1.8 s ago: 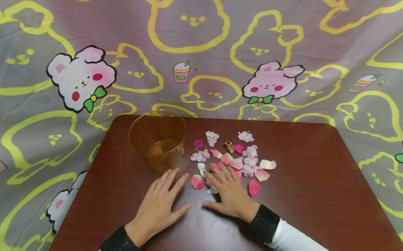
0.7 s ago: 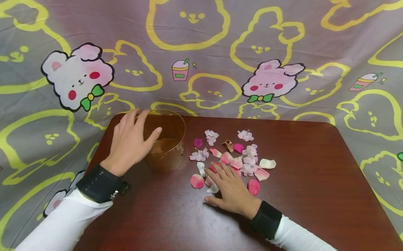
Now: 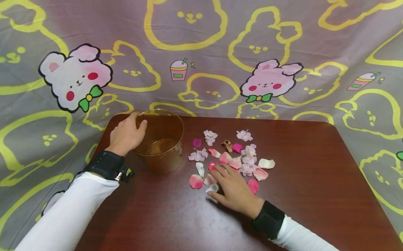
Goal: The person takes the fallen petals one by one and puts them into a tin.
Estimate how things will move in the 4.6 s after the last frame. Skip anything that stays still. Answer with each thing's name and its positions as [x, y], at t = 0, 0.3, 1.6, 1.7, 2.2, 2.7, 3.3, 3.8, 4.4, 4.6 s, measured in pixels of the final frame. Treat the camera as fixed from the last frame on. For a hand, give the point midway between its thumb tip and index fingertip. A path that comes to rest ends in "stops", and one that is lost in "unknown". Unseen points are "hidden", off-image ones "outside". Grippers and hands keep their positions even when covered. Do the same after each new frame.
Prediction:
cream-white petal: [266, 164] [266, 164] [266, 164] [266, 164] [266, 164] [265, 163] [265, 164] [266, 162] [263, 158] [261, 157]
right hand: [199, 180] [201, 177] [228, 167] [230, 166] [244, 159] [256, 159] [258, 164] [260, 162] [256, 158] [254, 157]

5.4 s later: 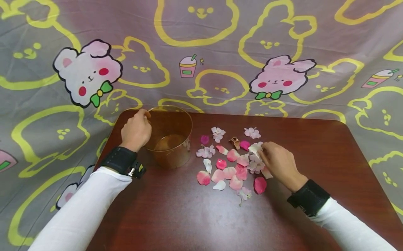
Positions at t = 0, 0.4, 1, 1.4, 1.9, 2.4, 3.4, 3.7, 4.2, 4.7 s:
cream-white petal: [255, 149] [248, 146] [237, 141] [231, 141] [219, 139] [200, 138] [180, 132] [175, 131] [170, 131] [165, 163]
right hand: [247, 151] [241, 149] [231, 145] [224, 144] [213, 143] [197, 141] [177, 135] [172, 134] [168, 132] [165, 133]

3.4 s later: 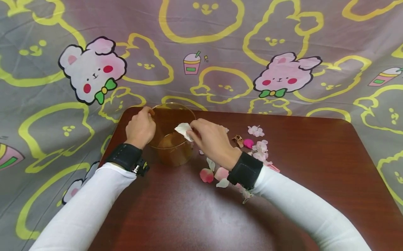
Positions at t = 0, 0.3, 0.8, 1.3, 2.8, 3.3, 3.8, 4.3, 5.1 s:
cream-white petal: [183, 130] [178, 129] [174, 129] [168, 160] stops
right hand: [181, 132] [176, 131] [172, 130] [169, 131] [189, 130] [196, 131] [202, 129] [209, 130] [213, 137]

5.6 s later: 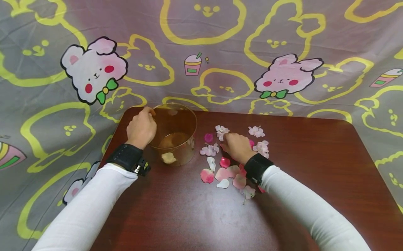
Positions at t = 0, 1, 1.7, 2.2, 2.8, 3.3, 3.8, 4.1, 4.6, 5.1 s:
narrow pink petal: [222, 146] [224, 146] [223, 144] [219, 141] [213, 135] [209, 132] [204, 130] [201, 128] [193, 125] [185, 127]
right hand: [214, 145] [215, 146] [215, 146] [211, 141] [204, 138] [201, 134] [196, 133] [194, 130] [186, 128] [178, 129]

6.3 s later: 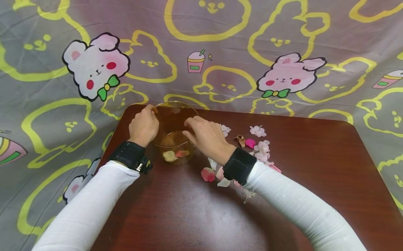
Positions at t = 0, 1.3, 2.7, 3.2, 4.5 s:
right hand: [177, 129] [188, 120] [209, 126] [214, 133] [223, 147]

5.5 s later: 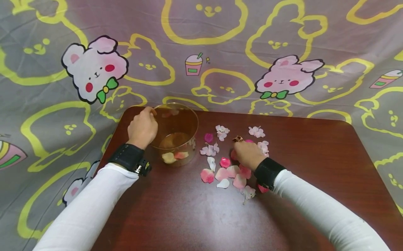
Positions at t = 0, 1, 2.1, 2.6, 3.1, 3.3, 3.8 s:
broad pink petal: [234, 155] [233, 151] [228, 144] [226, 143] [223, 140] [221, 138] [215, 133]
right hand: [224, 155] [224, 154] [217, 146] [215, 145] [213, 141] [211, 140] [207, 134]

